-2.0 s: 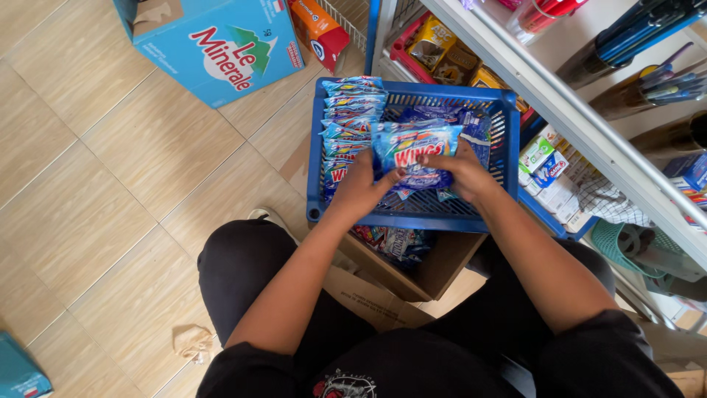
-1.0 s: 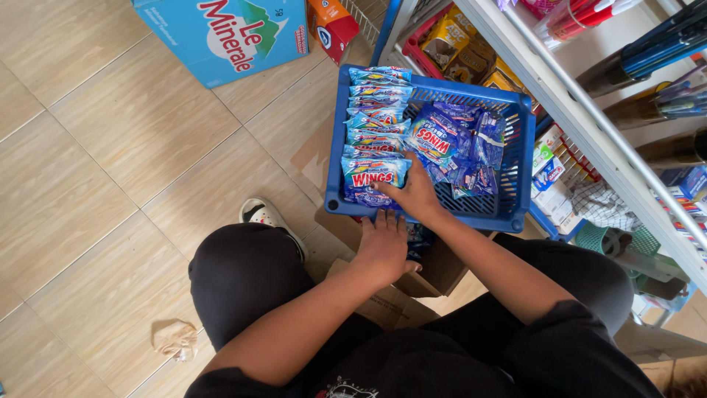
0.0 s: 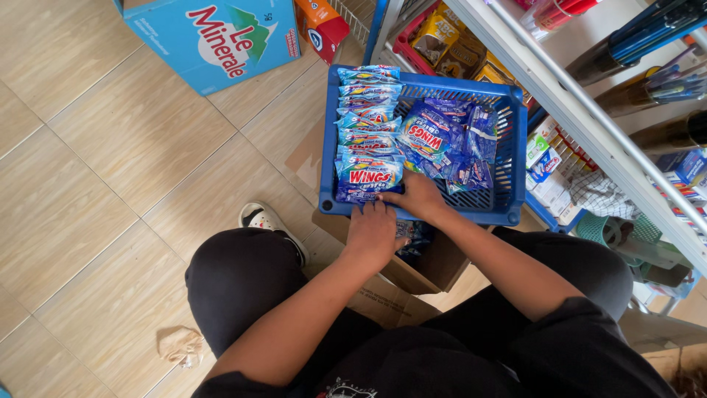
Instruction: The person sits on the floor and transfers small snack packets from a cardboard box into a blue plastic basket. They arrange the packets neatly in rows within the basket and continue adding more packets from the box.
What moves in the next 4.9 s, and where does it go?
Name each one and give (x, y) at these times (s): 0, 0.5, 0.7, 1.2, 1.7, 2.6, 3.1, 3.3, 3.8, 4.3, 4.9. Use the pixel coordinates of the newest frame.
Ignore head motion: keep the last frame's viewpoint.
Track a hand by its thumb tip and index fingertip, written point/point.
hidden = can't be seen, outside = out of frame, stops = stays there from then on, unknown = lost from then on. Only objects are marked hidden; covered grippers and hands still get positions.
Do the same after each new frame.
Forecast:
blue plastic basket: (422, 146) (422, 146) (422, 146) (428, 152) (432, 153) (441, 154) (427, 156) stops
small bunch of blue Wings packets: (369, 177) (374, 181) (378, 182) (363, 185) (373, 180) (406, 190) (378, 200) (389, 197) stops
left hand: (405, 242)/(384, 206) (386, 213)/(360, 202) (388, 211)/(362, 207) (385, 239)/(362, 207) (387, 242)/(367, 211) (396, 225)/(373, 208) (413, 173)/(398, 160) (386, 152)/(373, 121) (381, 155)/(347, 119) (385, 149)/(345, 119) (391, 150)/(354, 118)
right hand: (380, 197)/(393, 178) (379, 203)/(396, 182) (385, 206)/(396, 180) (366, 200)/(344, 181) (372, 202)/(343, 180) (387, 198)/(365, 166) (415, 160)/(419, 122) (387, 135)/(385, 107) (370, 144)/(368, 112) (359, 109)/(372, 70) (417, 144)/(425, 121)

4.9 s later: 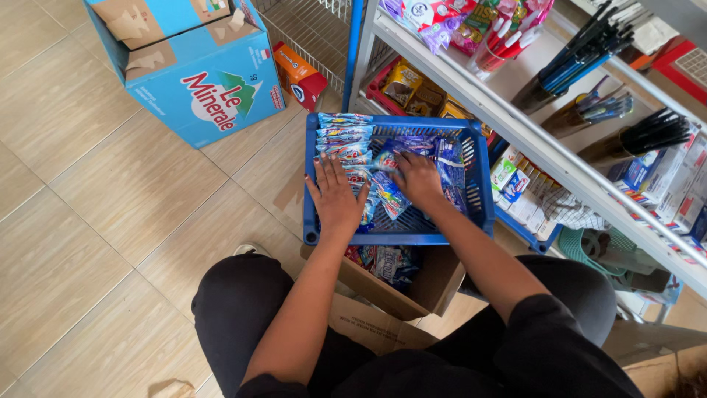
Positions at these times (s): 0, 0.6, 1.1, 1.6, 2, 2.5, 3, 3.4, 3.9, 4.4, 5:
blue Wings packet: (389, 160) (374, 174) (352, 156) (355, 162) (341, 149) (305, 139) (315, 147) (360, 159) hidden hidden hidden
blue Wings packet: hidden (396, 202) (382, 201) (409, 164) (369, 155) (333, 139) (345, 149) (372, 159) hidden hidden hidden
blue Wings packet: hidden hidden hidden hidden (391, 189) (377, 188) (384, 194) (405, 166) (372, 167) (365, 170) (362, 167)
left hand: (368, 182)/(332, 156) (361, 170)/(354, 152) (330, 151)/(333, 145) (333, 154)/(341, 150) (343, 154)/(341, 144) (306, 143)/(307, 133) (323, 150)/(320, 140) (364, 168)/(359, 155) (358, 171)/(356, 161) (350, 166)/(346, 156) (347, 167)/(341, 158)
right hand: (392, 176)/(398, 155) (404, 179)/(396, 171) (401, 214)/(389, 193) (437, 160)/(424, 151) (405, 161)/(402, 159) (379, 211)/(378, 169) (391, 195)/(397, 177) (405, 165)/(414, 146) (397, 175)/(396, 152) (393, 167)/(388, 158) (449, 156)/(461, 147)

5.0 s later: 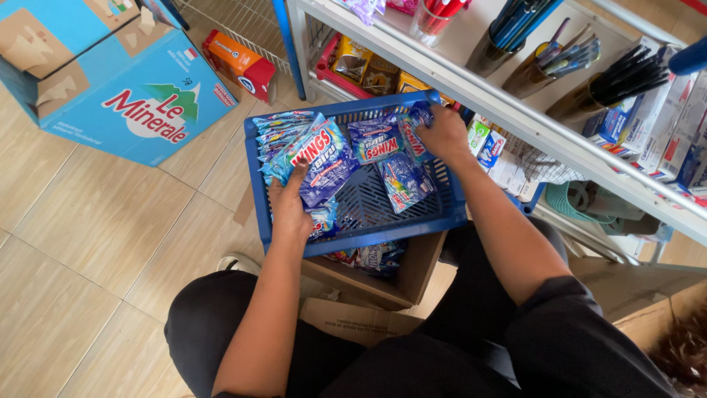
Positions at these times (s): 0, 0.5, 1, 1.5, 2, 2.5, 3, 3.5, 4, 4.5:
blue Wings packet: (319, 161) (337, 151) hidden hidden hidden hidden hidden hidden hidden hidden
blue Wings packet: (415, 130) (358, 157) (343, 180) (348, 183) (348, 180) (345, 180) (341, 167) (294, 164) (319, 167) hidden
blue Wings packet: (404, 182) (404, 182) (404, 182) (404, 182) (404, 182) (404, 182) (404, 182) (396, 182) (378, 153) (320, 200)
left hand: (304, 164)/(298, 153) (324, 169)/(323, 155) (335, 173)/(330, 162) (332, 170)/(332, 164) (330, 171)/(331, 164) (340, 173)/(331, 160) (327, 163)/(319, 155) (270, 155)/(269, 150) (309, 166)/(304, 159) (346, 195)/(331, 174)
right hand: (418, 128)/(428, 115) (362, 154)/(370, 127) (363, 171)/(359, 136) (368, 171)/(364, 155) (366, 147)/(377, 121) (353, 190)/(354, 149) (350, 176)/(350, 134) (398, 182)/(386, 153) (396, 149)/(395, 140) (341, 218)/(335, 160)

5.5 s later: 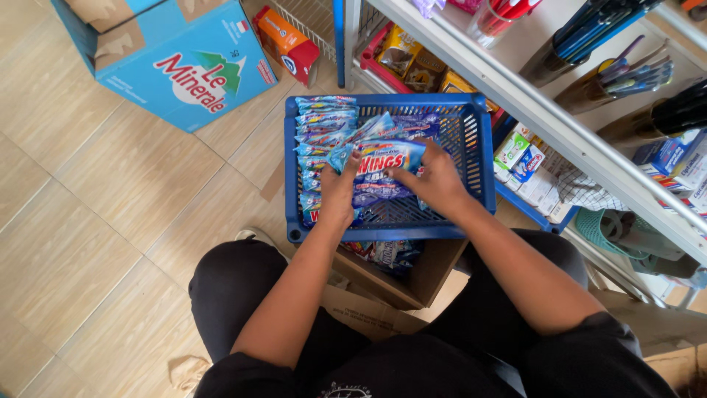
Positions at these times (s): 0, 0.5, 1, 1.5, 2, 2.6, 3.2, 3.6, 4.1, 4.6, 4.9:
blue Wings packet: (386, 169) (331, 130) (342, 132) (372, 173) hidden hidden hidden hidden hidden hidden hidden
blue Wings packet: (415, 127) (417, 132) (404, 125) (409, 178) (402, 177) (376, 154) (380, 165) (379, 163) hidden hidden hidden
blue Wings packet: (438, 175) (438, 175) (438, 175) hidden hidden (426, 186) (479, 198) (400, 174) (412, 155) (382, 135) (385, 139)
left hand: (355, 154)/(357, 147) (301, 131)/(303, 123) (312, 133)/(310, 126) (368, 164)/(369, 158) (371, 171)/(370, 162) (340, 152)/(340, 139) (357, 158)/(351, 146) (365, 166)/(362, 150) (373, 152)/(358, 131) (383, 204)/(355, 156) (384, 203)/(355, 155)
right hand: (390, 173)/(397, 153) (435, 133)/(446, 122) (418, 135)/(431, 122) (409, 162)/(401, 148) (405, 141)/(397, 123) (429, 185)/(418, 158) (480, 189)/(480, 180) (402, 168)/(423, 125) (420, 143)/(407, 133) (383, 132)/(414, 96) (386, 137)/(427, 95)

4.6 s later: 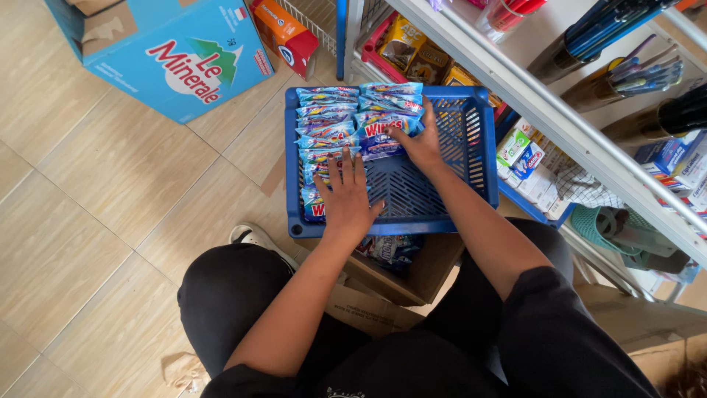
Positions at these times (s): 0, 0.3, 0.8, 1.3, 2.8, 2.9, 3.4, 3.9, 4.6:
blue Wings packet: (384, 135) (387, 138) (387, 141) (392, 169) (377, 143) (376, 143) (373, 139) (372, 141) (383, 151)
right hand: (385, 131)/(417, 95) (388, 136)/(430, 94) (386, 141)/(430, 87) (398, 142)/(432, 89) (379, 137)/(392, 98) (378, 137)/(386, 99) (386, 132)/(376, 116) (381, 129)/(368, 101) (382, 145)/(385, 99)

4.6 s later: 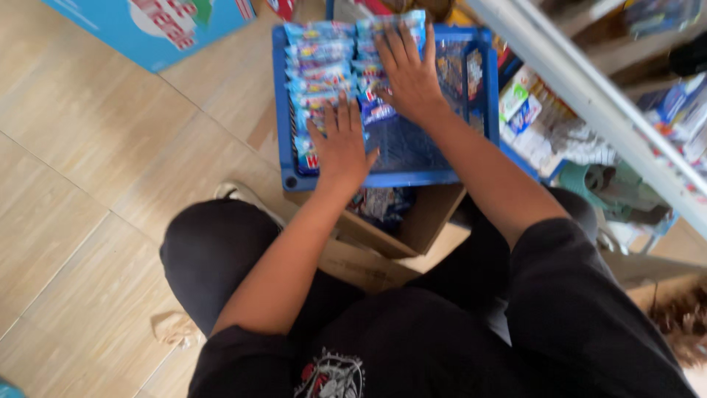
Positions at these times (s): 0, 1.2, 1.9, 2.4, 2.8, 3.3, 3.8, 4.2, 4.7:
blue plastic basket: (387, 106) (387, 106) (387, 106) (387, 106) (387, 106) (387, 89) (384, 81) (375, 71) (373, 69)
blue Wings packet: (378, 99) (382, 101) (380, 91) (376, 91) (382, 110) (391, 64) stops
left hand: (376, 151)/(350, 98) (368, 153)/(343, 99) (369, 154)/(346, 100) (368, 152)/(344, 97) (372, 147)/(345, 93) (314, 113)/(265, 85) (319, 168)/(273, 123) (318, 162)/(278, 127) (308, 150)/(280, 113)
right hand: (376, 93)/(380, 37) (385, 116)/(384, 72) (385, 89)/(388, 70) (381, 85)/(383, 61) (375, 110)/(368, 79) (471, 100)/(495, 76) (472, 89)/(484, 90) (469, 76)/(478, 77) (462, 76)/(472, 78)

